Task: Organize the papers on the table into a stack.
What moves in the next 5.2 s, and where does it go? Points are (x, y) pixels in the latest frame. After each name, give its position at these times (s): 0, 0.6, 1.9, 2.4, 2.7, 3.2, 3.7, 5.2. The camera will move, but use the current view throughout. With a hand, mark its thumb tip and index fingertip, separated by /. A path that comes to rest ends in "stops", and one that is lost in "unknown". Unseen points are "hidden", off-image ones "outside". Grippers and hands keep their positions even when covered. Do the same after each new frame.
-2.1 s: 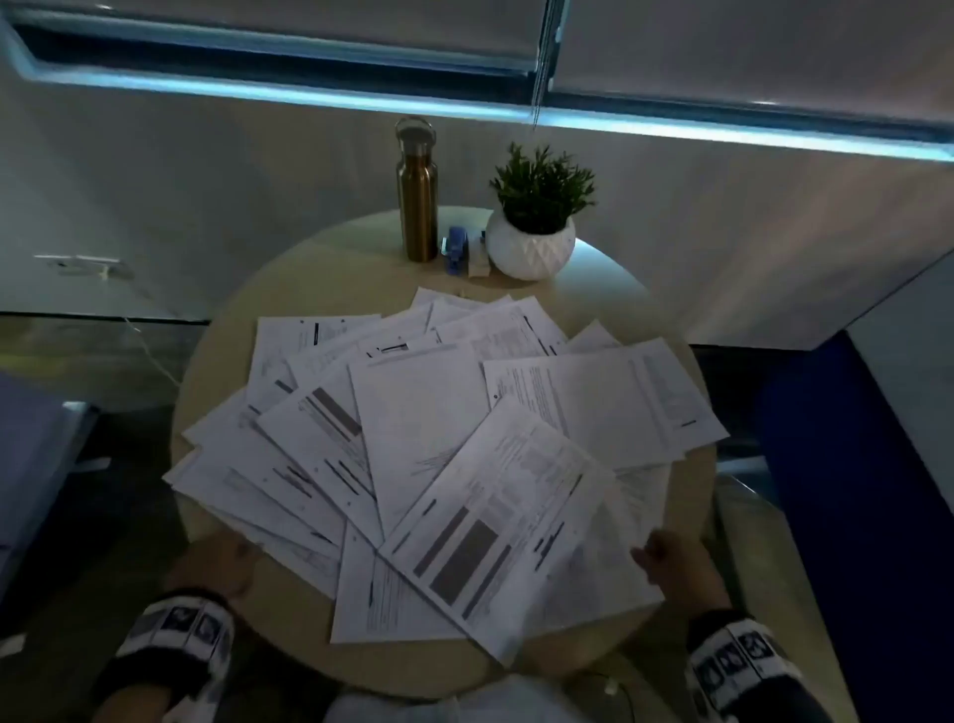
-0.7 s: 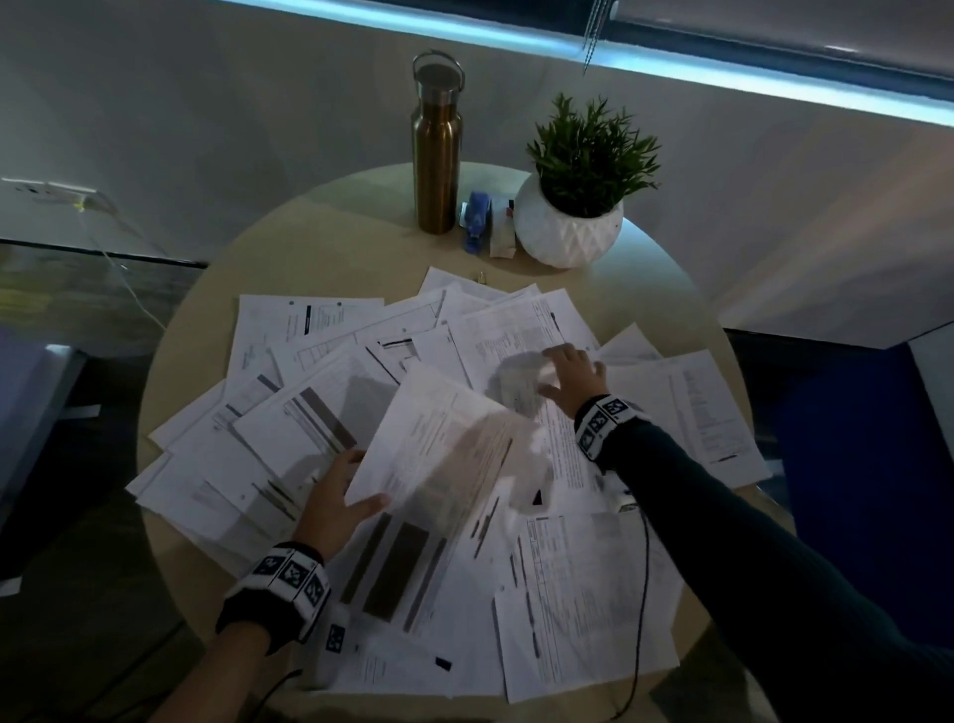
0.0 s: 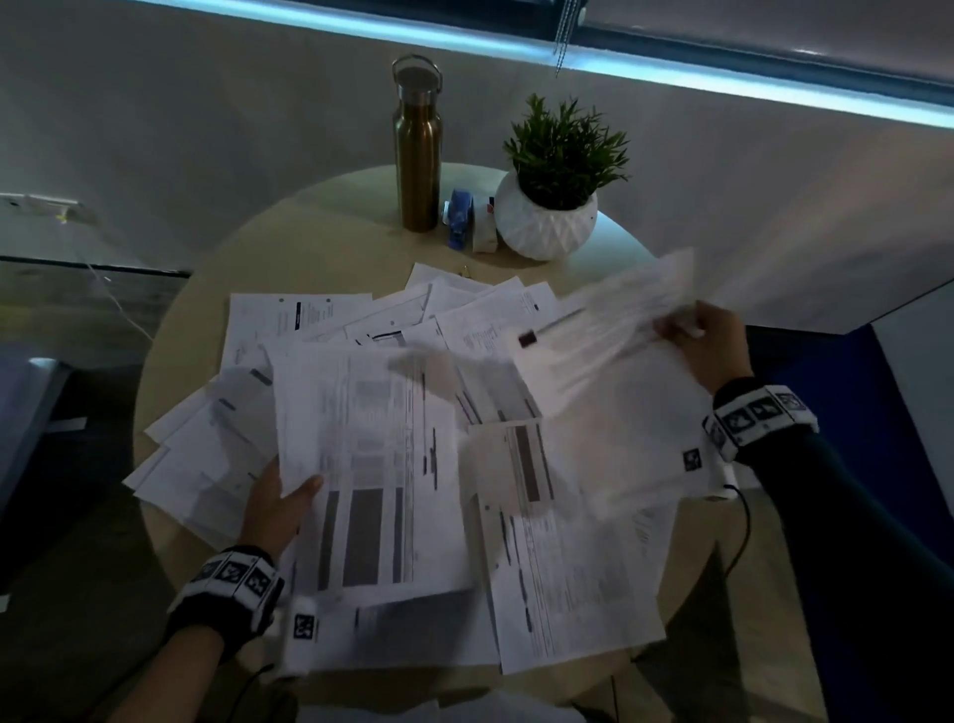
stack of printed papers: (373, 470) (440, 505) (395, 505) (408, 491) (401, 489) (422, 478) (366, 512) (421, 461)
letter with square logo: (611, 350) (446, 494) (394, 510) (404, 493) (395, 485) hidden hidden hidden
sheet with gray bars: (638, 420) (638, 420) (625, 435) (658, 447) (545, 430) (432, 487) (375, 503) hidden
sheet with large gray block: hidden (535, 375) (535, 375) (535, 375) (535, 375) (535, 375) (514, 382) (408, 489)
left hand: (320, 473)/(304, 448) (400, 487)/(389, 453) (346, 515)/(325, 478) (353, 496)/(332, 460) (370, 474)/(347, 435) (373, 485)/(332, 445) (316, 534)/(285, 499) (392, 473)/(375, 432)
right hand: (653, 327)/(670, 336) (510, 454)/(527, 438) (617, 390)/(609, 376) (653, 387)/(646, 377) (577, 403)/(588, 411) (510, 415)/(515, 418) (540, 394)/(600, 358) (496, 451)/(515, 421)

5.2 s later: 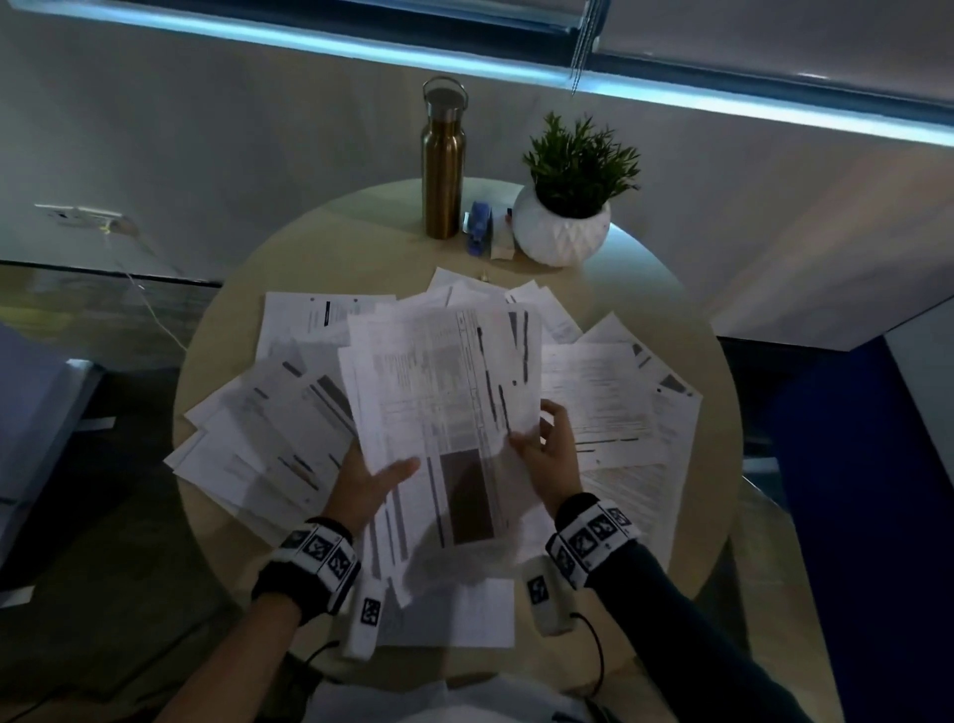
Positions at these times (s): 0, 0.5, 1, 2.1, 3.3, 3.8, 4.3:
stack of printed papers: (443, 444) (403, 466) (399, 469) (401, 471) (458, 382) (361, 433) hidden
sheet with large gray block: (440, 444) (403, 451) (402, 455) (408, 464) hidden hidden hidden
sheet with narrow gray stripes: (596, 405) (537, 414) (594, 363) (608, 390) (504, 382) (384, 424) hidden
left hand: (415, 454)/(400, 417) (374, 478)/(350, 455) (370, 480)/(349, 457) (369, 484)/(350, 467) (395, 438)/(325, 409) (324, 465)/(287, 433) unknown
right hand: (514, 437)/(532, 410) (561, 384)/(545, 335) (650, 344)/(652, 339) (602, 458)/(606, 471) (533, 414)/(554, 387) (522, 377)/(526, 371) unknown

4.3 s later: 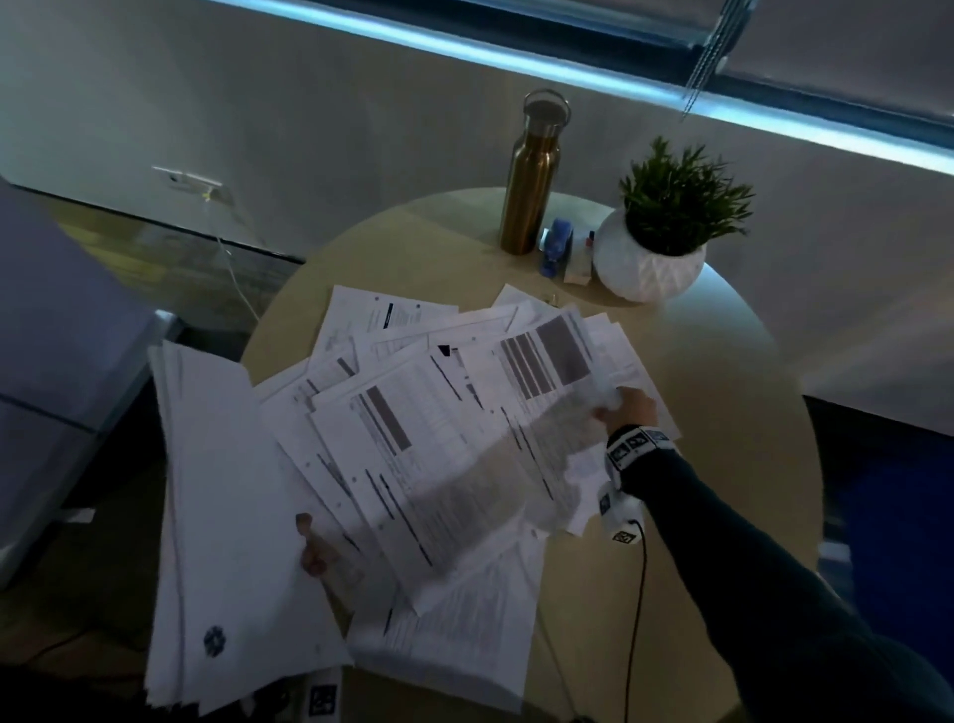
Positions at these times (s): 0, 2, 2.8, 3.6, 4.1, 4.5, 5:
stack of printed papers: hidden (320, 477) (464, 514) (467, 503) (339, 509) (344, 517) (350, 510)
sheet with gray block and stripes: hidden (529, 539) (496, 519) (484, 502) (354, 495) (355, 502) (361, 496)
sheet with gray bars: hidden hidden (611, 425) (611, 425) (565, 407) (532, 424) (531, 406)

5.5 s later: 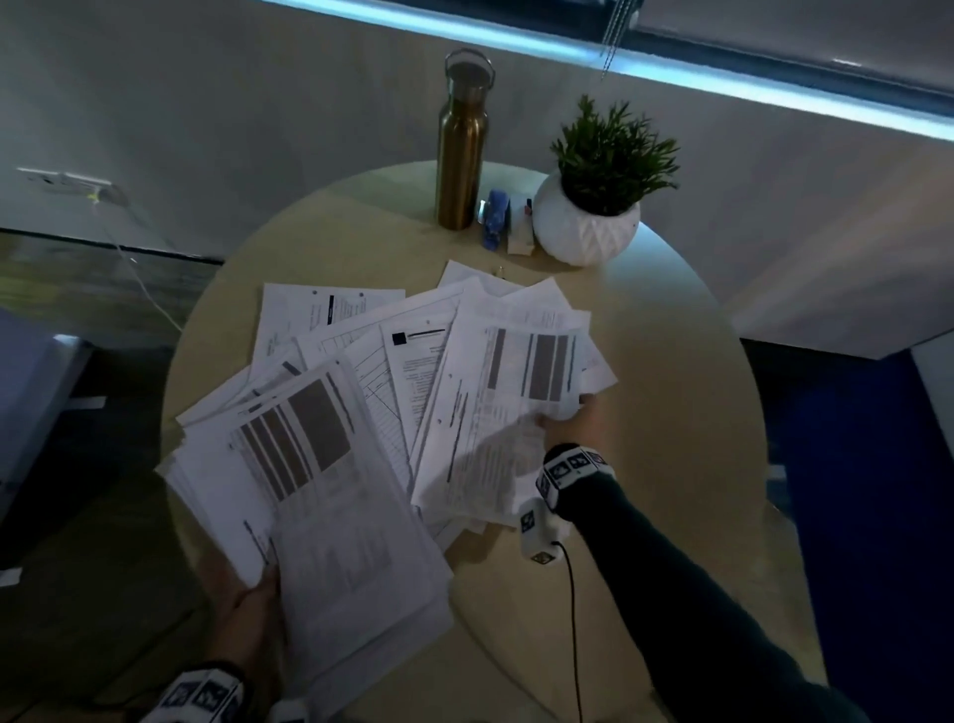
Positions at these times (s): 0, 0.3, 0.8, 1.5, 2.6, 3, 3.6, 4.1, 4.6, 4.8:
stack of printed papers: (320, 529) (325, 529) (326, 527) (503, 459) (648, 485) (665, 467) stops
sheet with gray bars: (499, 417) (494, 396) (470, 449) (514, 493) (660, 489) hidden hidden hidden hidden hidden
sheet with blank table: hidden hidden hidden hidden (434, 340) (434, 340) (434, 340) (421, 385) (426, 317) (415, 284)
left hand: (277, 539)/(267, 536) (275, 554)/(259, 549) (274, 549)/(259, 540) (423, 433)/(426, 420) (379, 500)/(320, 480) (311, 510)/(222, 527) (298, 447)/(210, 438) (280, 455)/(249, 429) (328, 474)/(311, 450) (321, 477)/(313, 459)
right hand: (540, 413)/(561, 404) (535, 394)/(552, 401) (517, 420)/(528, 405) (576, 462)/(580, 456) (677, 515)/(706, 494) (507, 446)/(522, 417) (455, 405)/(454, 393) (451, 329)/(448, 318) (487, 261)/(484, 255) (516, 245)/(514, 243)

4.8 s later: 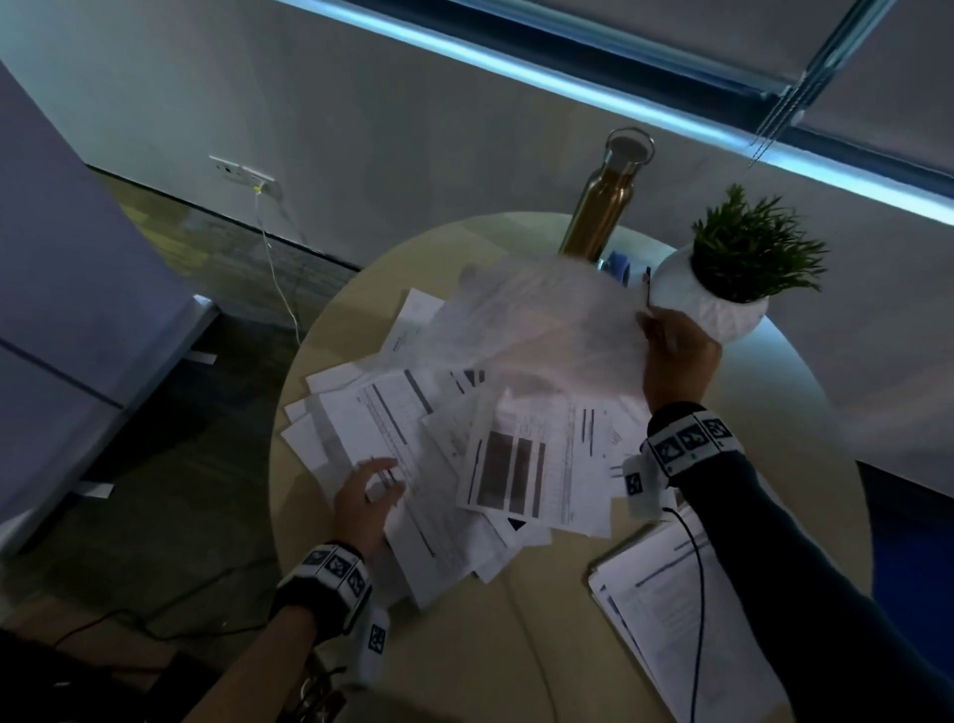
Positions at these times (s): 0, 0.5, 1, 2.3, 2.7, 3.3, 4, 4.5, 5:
bundle of printed forms: hidden (433, 458) (380, 524) (292, 456) (266, 466) (223, 499) (237, 489) (417, 451) (543, 493)
sheet with blank table: (529, 328) (439, 454) (389, 518) (292, 455) (266, 466) (224, 499) (238, 489) (417, 449) hidden
sheet with three thick gray bars: (537, 470) (537, 470) (537, 470) (539, 426) (522, 432) (518, 459) (400, 452) (635, 420) (555, 496)
left hand: (402, 486)/(399, 467) (402, 480)/(388, 463) (326, 548)/(313, 508) (274, 534)/(242, 511) (265, 542)/(227, 535) (226, 572)/(182, 568) (224, 567)/(179, 554) (358, 481)/(346, 449) (479, 475)/(485, 453)
right hand: (646, 316)/(643, 313) (508, 480)/(510, 493) (433, 498)/(446, 479) (585, 463)/(589, 475) (552, 442)/(549, 437) (531, 397)/(522, 391) (454, 442)/(462, 427) (657, 458)/(653, 473) (575, 532)/(613, 512)

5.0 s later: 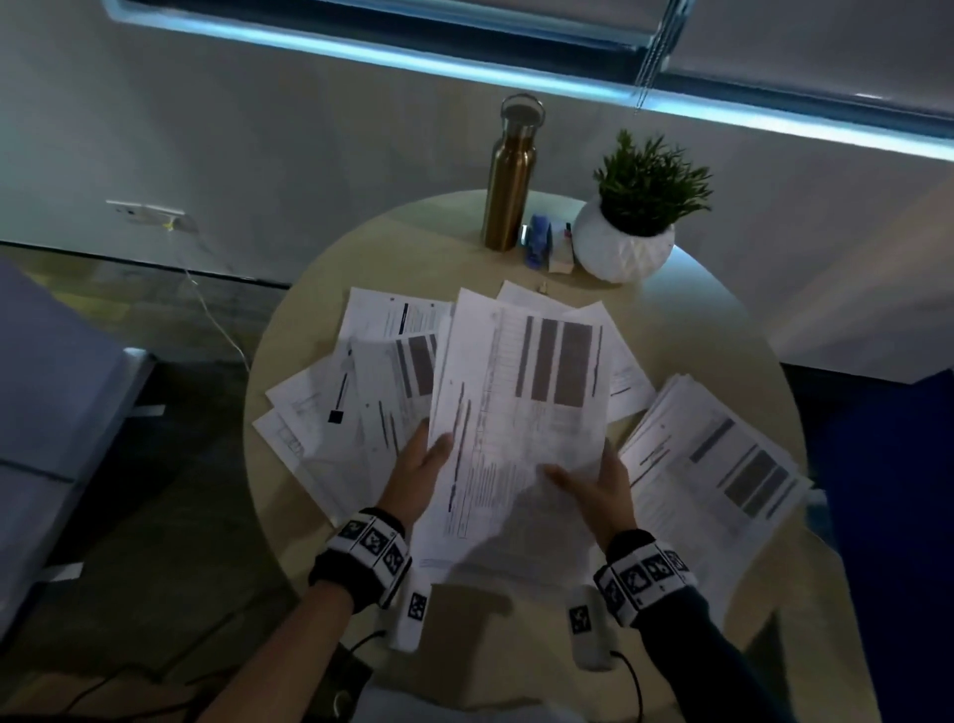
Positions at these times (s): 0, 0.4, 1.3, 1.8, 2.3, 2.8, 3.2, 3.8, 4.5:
bundle of printed forms: (514, 440) (555, 464) (552, 455) (531, 463) (529, 415) (549, 384) (646, 427) (578, 407) (584, 482)
sheet with three thick gray bars: (522, 432) (562, 456) (557, 450) (532, 462) (545, 414) (558, 383) (654, 426) (578, 405) (591, 480)
hole-punched sheet with gray bars: (400, 395) (429, 404) (455, 414) (449, 389) (460, 309) hidden hidden hidden hidden
sheet with long black line: (380, 335) (380, 335) (380, 335) (380, 335) (380, 335) (380, 335) (404, 368) (457, 353) (522, 412)
sheet with gray bars: (619, 365) (619, 365) (619, 365) (619, 365) (619, 365) (619, 365) (619, 365) (587, 356) (555, 346)
left hand: (452, 434)/(454, 415) (431, 437)/(359, 407) (440, 414)/(434, 404) (440, 400)/(426, 402) (454, 431)/(414, 389) (490, 433)/(474, 381) (396, 417)/(317, 400) (387, 404)/(389, 400) (490, 369)/(481, 352)
right hand: (549, 464)/(578, 440) (605, 483)/(612, 468) (608, 464)/(608, 466) (577, 464)/(576, 467) (573, 459)/(595, 417) (577, 419)/(584, 412) (673, 447)/(680, 448) (609, 438)/(595, 427) (625, 493)/(630, 492)

